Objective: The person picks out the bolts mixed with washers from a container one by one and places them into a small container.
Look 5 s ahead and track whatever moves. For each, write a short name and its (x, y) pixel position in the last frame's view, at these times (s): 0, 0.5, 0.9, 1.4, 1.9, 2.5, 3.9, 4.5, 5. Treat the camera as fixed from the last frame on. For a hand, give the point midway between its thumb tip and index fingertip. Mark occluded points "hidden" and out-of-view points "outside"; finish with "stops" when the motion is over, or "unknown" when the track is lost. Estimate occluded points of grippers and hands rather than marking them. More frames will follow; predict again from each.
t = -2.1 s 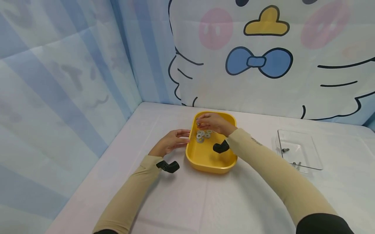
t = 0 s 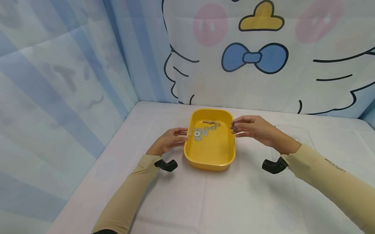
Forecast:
gray metal hex bolt: (233, 126) (256, 124) (274, 122) (294, 124) (308, 133) (311, 139) (287, 153) stops
right hand: (233, 125) (255, 122) (275, 121) (293, 124) (308, 131) (311, 138) (304, 130) (273, 116) (235, 110)

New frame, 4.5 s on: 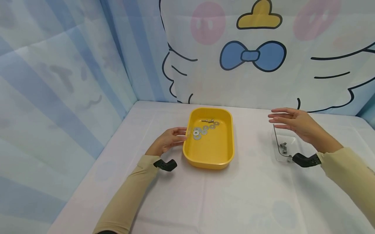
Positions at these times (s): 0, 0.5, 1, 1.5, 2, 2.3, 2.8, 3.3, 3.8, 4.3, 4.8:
gray metal hex bolt: (211, 121) (211, 121) (211, 121) (211, 121) (210, 122) (210, 121) (208, 125) (206, 128) stops
right hand: (271, 115) (234, 109) (217, 111) (211, 114) (209, 117) (210, 117) (208, 123) (206, 127) (206, 130) (205, 128) (203, 125)

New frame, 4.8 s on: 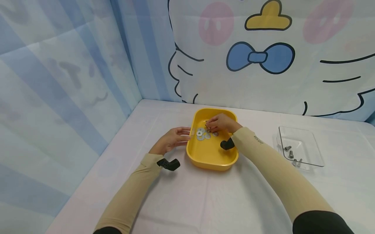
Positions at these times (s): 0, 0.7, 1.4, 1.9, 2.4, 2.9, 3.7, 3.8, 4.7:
gray metal hex bolt: (208, 129) (207, 127) (207, 118) (213, 116) (232, 117) (252, 121) (284, 126) (289, 128) (313, 144)
right hand: (208, 125) (207, 124) (208, 116) (213, 113) (232, 114) (250, 118) (286, 123) (290, 124) (312, 139)

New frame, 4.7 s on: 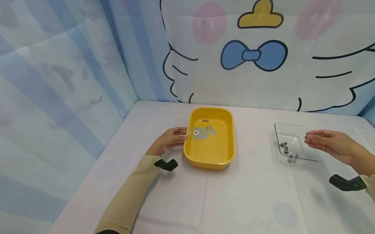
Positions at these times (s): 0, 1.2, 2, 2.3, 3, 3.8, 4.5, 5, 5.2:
gray metal hex bolt: (307, 140) (288, 147) hidden hidden hidden hidden hidden hidden hidden
gray metal hex bolt: (205, 120) (205, 120) (205, 120) (205, 120) (205, 120) (205, 120) (205, 120) (198, 121) (195, 123)
right hand: (306, 135) (307, 135) (298, 129) (286, 123) (234, 111) (213, 115) (208, 116) (202, 117) (200, 118)

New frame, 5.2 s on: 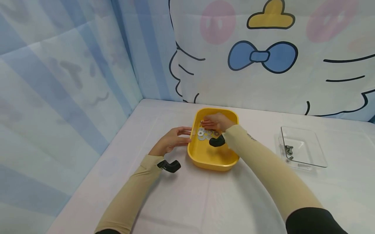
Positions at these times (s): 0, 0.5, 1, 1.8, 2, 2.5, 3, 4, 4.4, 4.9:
gray metal hex bolt: (200, 124) (198, 126) (197, 124) (198, 118) (199, 117) (201, 120) (205, 122) (230, 125) (246, 127) (272, 127)
right hand: (205, 118) (201, 121) (199, 120) (199, 115) (200, 114) (202, 115) (206, 118) (230, 122) (245, 123) (272, 124)

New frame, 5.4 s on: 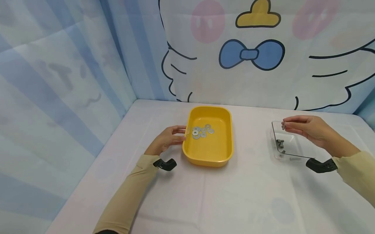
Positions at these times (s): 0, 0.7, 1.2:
gray metal hex bolt: (283, 126) (301, 131) (303, 133)
right hand: (285, 123) (303, 129) (305, 130)

